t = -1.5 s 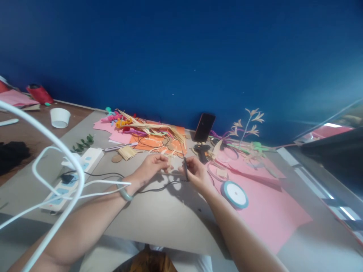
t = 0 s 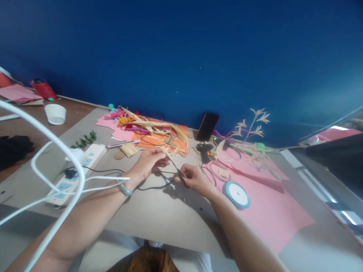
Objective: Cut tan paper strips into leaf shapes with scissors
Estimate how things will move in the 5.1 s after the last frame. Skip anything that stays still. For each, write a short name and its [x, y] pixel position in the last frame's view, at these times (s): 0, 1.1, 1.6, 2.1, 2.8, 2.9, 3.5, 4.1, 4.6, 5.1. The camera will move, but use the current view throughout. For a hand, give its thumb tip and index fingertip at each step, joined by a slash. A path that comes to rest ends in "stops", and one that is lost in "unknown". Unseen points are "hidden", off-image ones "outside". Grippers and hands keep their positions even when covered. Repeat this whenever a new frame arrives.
black-handled scissors: [179, 172] [179, 173] [177, 172] [180, 170] [180, 170] [179, 169] [181, 169] [183, 166] stops
tan paper strip: [166, 153] [166, 156] [165, 159] [155, 163] [154, 150] [155, 152] hidden hidden hidden hidden
left hand: [167, 155]/[165, 157] [169, 159]/[164, 161] [165, 161]/[162, 162] [152, 158]/[150, 159] [155, 158]/[152, 159] [152, 155]/[156, 153] [158, 164]/[157, 167] [157, 157]/[156, 156] [163, 157]/[167, 156] [160, 155]/[165, 155]
right hand: [174, 180]/[184, 177] [174, 180]/[187, 179] [179, 179]/[183, 185] [178, 176]/[186, 180] [177, 176]/[187, 178] [176, 176]/[186, 177] [177, 173]/[189, 176] [179, 170]/[189, 173] stops

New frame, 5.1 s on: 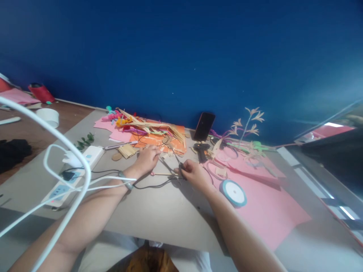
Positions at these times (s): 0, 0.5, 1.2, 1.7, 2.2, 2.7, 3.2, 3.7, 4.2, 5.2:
black-handled scissors: [180, 164] [181, 164] [195, 155] [183, 173] [192, 160] [186, 165] [186, 168] [180, 172] stops
tan paper strip: hidden hidden hidden [175, 171] [176, 168] [173, 169] [168, 156] stops
left hand: [158, 155]/[162, 155] [158, 157]/[164, 158] [172, 171]/[182, 168] [175, 166]/[172, 176] [172, 172]/[170, 170] [174, 170]/[171, 170] [168, 158]/[168, 162] [165, 157]/[164, 160] stops
right hand: [176, 168]/[186, 172] [176, 167]/[186, 171] [182, 163]/[191, 162] [181, 175]/[180, 170] [180, 168]/[188, 164] [175, 172]/[185, 169] [176, 171]/[185, 169] [175, 182]/[187, 178] stops

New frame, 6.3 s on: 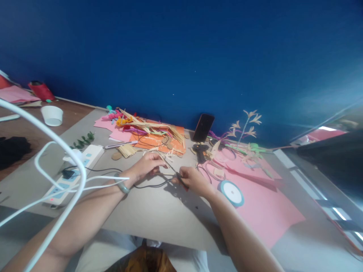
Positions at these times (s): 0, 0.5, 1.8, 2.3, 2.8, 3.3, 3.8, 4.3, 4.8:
black-handled scissors: [176, 174] [183, 161] hidden [168, 141] [166, 141] [170, 148] [174, 147] [171, 156] [178, 154]
tan paper strip: [164, 160] [154, 150] hidden hidden hidden hidden hidden hidden hidden
left hand: [167, 164]/[164, 166] [152, 155]/[151, 153] [148, 152]/[149, 153] [148, 152]/[149, 153] [148, 151]/[149, 152] [153, 154]/[155, 152] [159, 149]/[158, 159] [162, 154]/[161, 158] [163, 158]/[162, 159]
right hand: [174, 180]/[183, 181] [180, 166]/[189, 169] unknown

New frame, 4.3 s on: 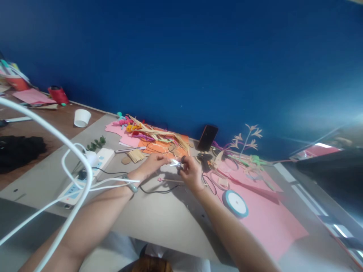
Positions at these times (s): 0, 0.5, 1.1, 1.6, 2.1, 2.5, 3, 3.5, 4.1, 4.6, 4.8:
black-handled scissors: [179, 164] [186, 162] [189, 159] [182, 170] [180, 173] [180, 173] [180, 172] [180, 172] [179, 174] stops
tan paper strip: [173, 161] [172, 159] [174, 160] [169, 155] [168, 156] [168, 156] [168, 156] [167, 157] [170, 163] [166, 164] [165, 164]
left hand: [171, 161]/[169, 165] [172, 165]/[170, 166] [173, 162]/[172, 165] [167, 153]/[168, 158] [168, 157]/[168, 160] [168, 157]/[168, 160] [167, 157]/[168, 160] [167, 159]/[167, 161] [169, 164]/[168, 167] [169, 166]/[168, 169] [166, 166]/[165, 169]
right hand: [182, 168]/[179, 163] [176, 166]/[183, 164] [177, 164]/[184, 164] [177, 175]/[185, 172] [175, 179]/[184, 177] [175, 179]/[183, 177] [175, 179]/[185, 177] [176, 180]/[187, 177] stops

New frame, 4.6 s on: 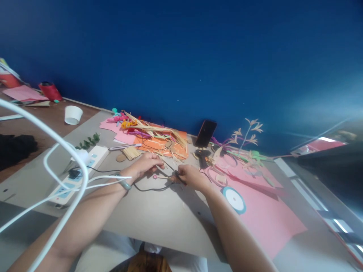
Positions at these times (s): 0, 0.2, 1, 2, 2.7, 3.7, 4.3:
black-handled scissors: [175, 172] [175, 172] [179, 155] [187, 156] [174, 163] [186, 167] [190, 164]
thin wooden stick with pink tip: [169, 178] [169, 178] [169, 178] [169, 178] [169, 178] [182, 185] [184, 185]
bundle of wooden craft sticks: [131, 153] [131, 153] [131, 153] [131, 153] [131, 153] [131, 153] [121, 148]
left hand: [165, 163]/[163, 166] [161, 163]/[161, 166] [154, 159]/[163, 157] [150, 151]/[155, 150] [150, 152]/[153, 150] [158, 160]/[162, 158] [142, 152]/[144, 153]
right hand: [171, 179]/[183, 178] [171, 177]/[183, 177] [180, 160]/[182, 157] [185, 161]/[189, 159] [175, 170]/[178, 167] [186, 177]/[191, 173] [186, 169]/[193, 168]

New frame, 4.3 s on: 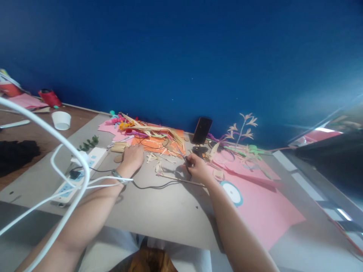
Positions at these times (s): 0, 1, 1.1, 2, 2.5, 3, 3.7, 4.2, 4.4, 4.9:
black-handled scissors: [186, 160] [175, 179] [178, 169] [178, 155] [179, 156] [182, 159] [183, 160] [171, 174] [170, 174] [176, 167]
tan paper strip: hidden hidden hidden [167, 162] [167, 160] [171, 165] [159, 151] [168, 160] stops
thin wooden stick with pink tip: [180, 180] [173, 189] [171, 185] stops
left hand: [140, 151]/[142, 152] [158, 169]/[162, 170] [159, 168]/[163, 170] [160, 170]/[162, 167] [160, 163]/[162, 161] [171, 167]/[169, 165] [160, 151]/[157, 154] [169, 160]/[166, 166] stops
right hand: [183, 165]/[190, 164] [181, 184]/[182, 180] [182, 178]/[185, 174] [178, 162]/[183, 161] [178, 161]/[182, 160] [171, 166]/[178, 164] [175, 164]/[182, 164] [176, 169]/[174, 174] [173, 170]/[172, 176] [172, 167]/[178, 166]

